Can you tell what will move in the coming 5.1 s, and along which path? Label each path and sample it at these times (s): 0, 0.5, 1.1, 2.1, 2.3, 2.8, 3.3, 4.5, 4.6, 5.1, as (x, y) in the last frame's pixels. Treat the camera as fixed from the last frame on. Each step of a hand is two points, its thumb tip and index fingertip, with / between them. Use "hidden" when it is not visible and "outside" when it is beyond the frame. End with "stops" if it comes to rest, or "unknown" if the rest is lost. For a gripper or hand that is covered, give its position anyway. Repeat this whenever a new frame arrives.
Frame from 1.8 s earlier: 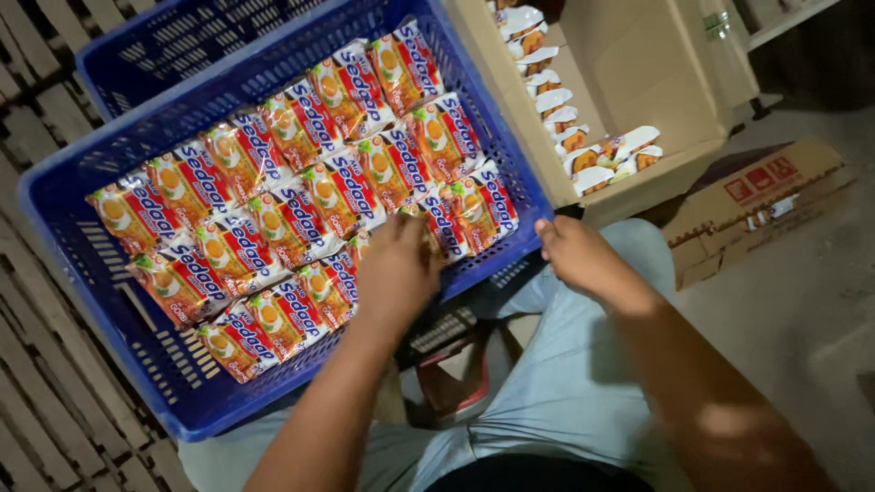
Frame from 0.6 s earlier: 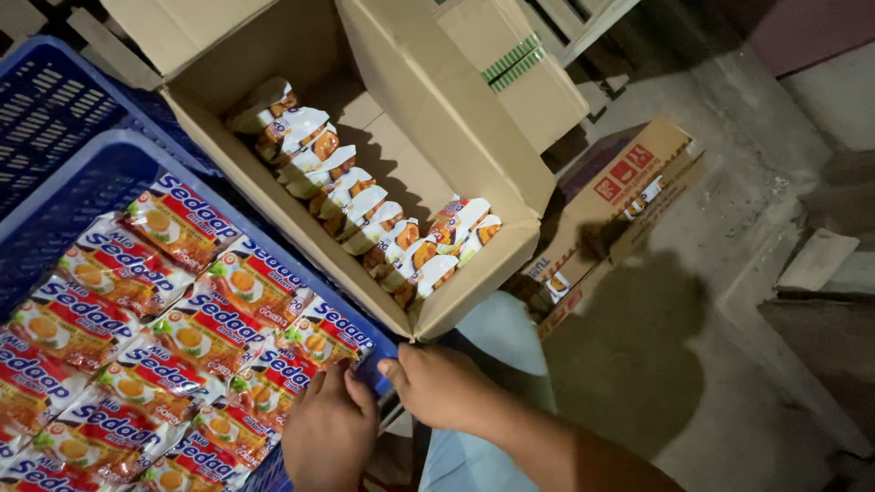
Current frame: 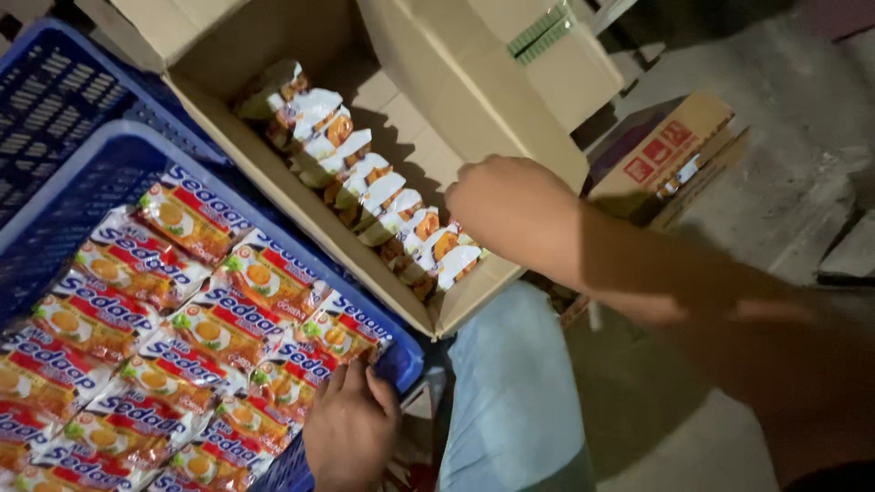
blue plastic crate of noodle packets: (157, 348) (129, 382) (126, 471) outside outside (89, 476) (64, 479) (68, 463) (73, 451) (101, 450)
Mie Sedaap noodle packet: hidden hidden (497, 423) outside outside outside (243, 415) (247, 428) stops
left hand: (371, 373)/(366, 359) (374, 368)/(368, 360) (387, 397)/(365, 381) outside outside outside (235, 453)/(231, 438) (224, 480)/(165, 437) (258, 467)/(227, 436) (344, 387)/(341, 379)
right hand: (496, 205)/(482, 217) (496, 205)/(491, 224) (542, 450)/(562, 452) outside outside (375, 384)/(409, 361) (358, 399)/(405, 364) (363, 432)/(406, 360) (363, 425)/(408, 351) (361, 414)/(406, 343)

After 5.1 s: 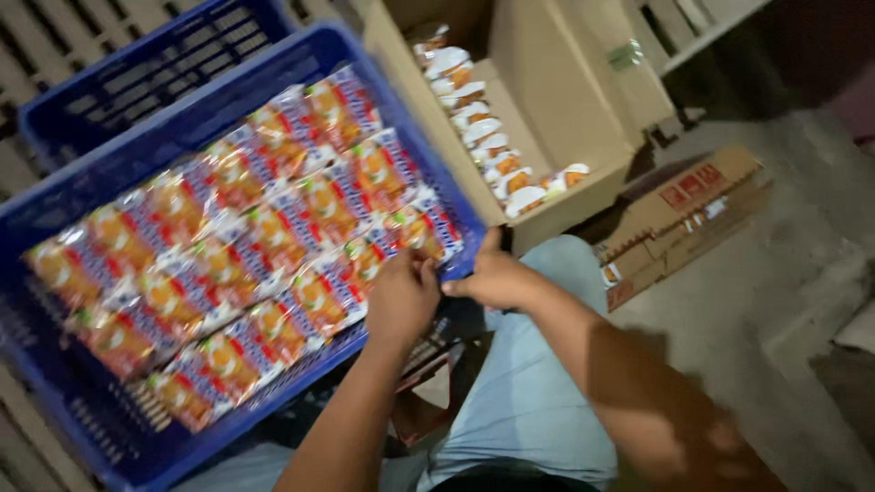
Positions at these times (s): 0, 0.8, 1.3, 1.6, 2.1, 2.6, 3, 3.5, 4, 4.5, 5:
blue plastic crate of noodle packets: (232, 260) (274, 214) (280, 215) (282, 216) (282, 224) (265, 234) (236, 249) (236, 249) (234, 245) (233, 251) (243, 250)
Mie Sedaap noodle packet: (566, 178) (566, 178) (566, 178) (561, 176) (552, 173) (541, 223) (462, 371) (380, 378) (222, 354) (284, 324) (287, 323)
left hand: (430, 263)/(425, 263) (445, 253)/(444, 257) (443, 260)/(436, 261) (445, 256)/(440, 258) (449, 255)/(441, 261) (446, 268)/(442, 271) (446, 398)/(440, 337) (351, 393)/(318, 355) (195, 363)/(191, 346) (263, 340)/(254, 324) (256, 332)/(250, 332)
right hand: (440, 286)/(482, 251) (453, 280)/(487, 240) (505, 269)/(531, 278) (573, 163)/(569, 175) (592, 172)/(562, 161) (594, 258)/(593, 266) (507, 429)/(514, 442) (495, 304)/(507, 286) (431, 284)/(462, 279) (425, 293)/(474, 276) (446, 287)/(460, 281)

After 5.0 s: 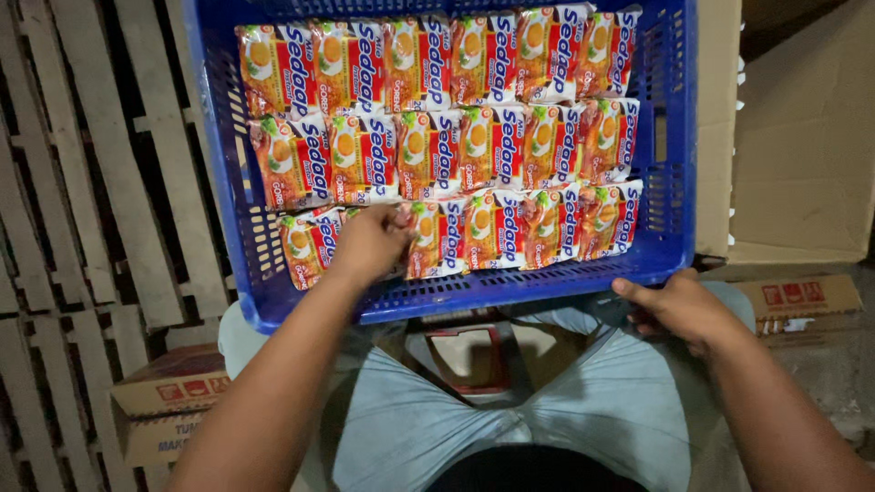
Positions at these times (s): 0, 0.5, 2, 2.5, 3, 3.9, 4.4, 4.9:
blue plastic crate of noodle packets: (440, 148) (453, 151) (460, 123) (441, 131) (422, 138) (522, 140) (501, 191) (479, 164)
Mie Sedaap noodle packet: (733, 68) (733, 68) (733, 68) (733, 68) (701, 34) outside (546, 282) (364, 232)
left hand: (410, 233)/(402, 230) (452, 249)/(436, 213) (526, 275)/(532, 259) unknown
right hand: (617, 284)/(623, 283) (613, 279)/(657, 281) (705, 303)/(692, 283) (777, 21)/(762, 52) (727, 25)/(721, 61) outside (651, 349)/(664, 296) (618, 289)/(702, 259)

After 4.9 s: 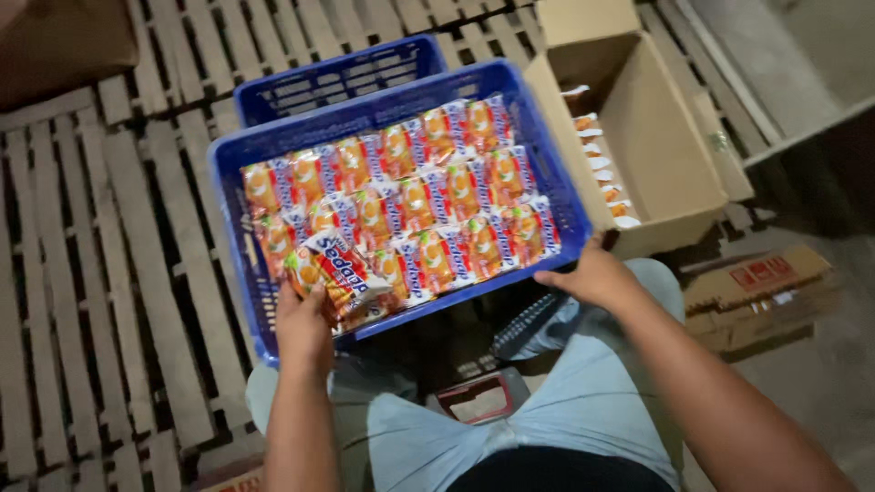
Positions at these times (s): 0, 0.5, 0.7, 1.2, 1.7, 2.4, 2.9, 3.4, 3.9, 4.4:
blue plastic crate of noodle packets: (399, 205) (392, 197) (387, 200) (392, 207) (397, 206) (406, 198) (417, 190) (405, 198) stops
Mie Sedaap noodle packet: (335, 276) (349, 285) (349, 293) stops
left hand: (320, 281)/(306, 262) (332, 291)/(331, 283) (338, 301)/(330, 295) (329, 288)/(325, 273) (447, 282)/(448, 274) (524, 252)/(508, 270) (521, 253)/(508, 273) (509, 267)/(499, 270) (503, 270)/(497, 273) (510, 264)/(502, 266)
right hand: (534, 272)/(597, 237) (520, 270)/(587, 231) (525, 273)/(591, 233) (541, 280)/(559, 240) (525, 274)/(580, 233) (541, 270)/(597, 240) (530, 282)/(593, 242) (604, 218)/(622, 213) (583, 82)/(591, 111) (586, 90)/(581, 94)

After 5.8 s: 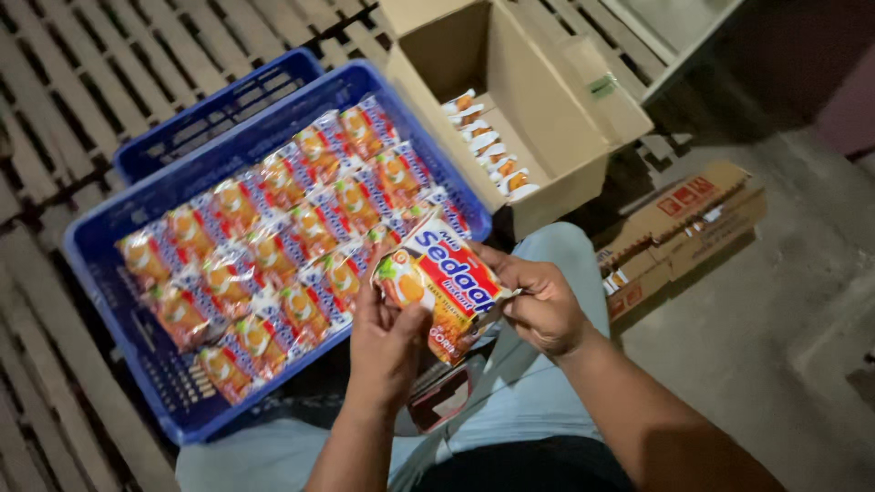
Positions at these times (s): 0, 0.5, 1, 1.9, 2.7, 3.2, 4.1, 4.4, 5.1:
blue plastic crate of noodle packets: (278, 249) (278, 249) (275, 241) (274, 247) (270, 242) (274, 240) (302, 219) (289, 233) (283, 216)
Mie Sedaap noodle packet: (440, 284) (317, 301) (130, 376) (224, 378) (216, 381) stops
Mie Sedaap noodle packet: (461, 104) (461, 104) (461, 104) (461, 104) (461, 104) (461, 104) (461, 104) (461, 104) (440, 112)
left hand: (421, 304)/(385, 245) (299, 321)/(249, 295) (118, 409)/(86, 375) (192, 376)/(198, 360) (241, 319)/(243, 318) (409, 272)/(403, 274) (398, 278)/(396, 286) (398, 282)/(396, 283) (395, 268)/(403, 268)
right hand: (500, 307)/(497, 306) (476, 294)/(466, 302) (450, 271)/(468, 244) (453, 271)/(472, 250) (447, 271)/(468, 251) (441, 274)/(458, 254) (437, 268)/(457, 253) (478, 211)/(471, 212) (429, 106)/(449, 123)

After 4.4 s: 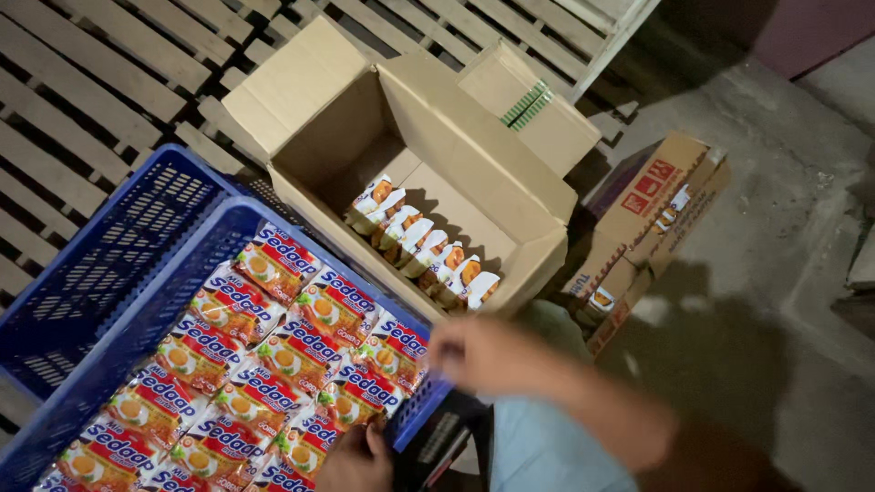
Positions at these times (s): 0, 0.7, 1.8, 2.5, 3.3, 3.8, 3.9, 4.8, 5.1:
blue plastic crate of noodle packets: (226, 417) (205, 424) outside outside (207, 478) (200, 463) (206, 461) (217, 473) (219, 474)
Mie Sedaap noodle packet: (370, 197) (358, 200) (393, 438) outside (257, 339) (266, 264) (262, 267) stops
left hand: (374, 426)/(371, 419) (365, 431)/(374, 417) outside/(361, 474) outside (260, 361)/(251, 346) (271, 272)/(244, 282) (262, 282)/(257, 287) (400, 431)/(397, 422) (393, 425)/(392, 429)
right hand: (442, 364)/(434, 370) (345, 201)/(375, 207) (439, 479)/(409, 395) (428, 425)/(477, 374) (400, 413)/(445, 363) (408, 404)/(455, 359) (421, 402)/(446, 351) (406, 415)/(448, 351) (416, 409)/(459, 351)

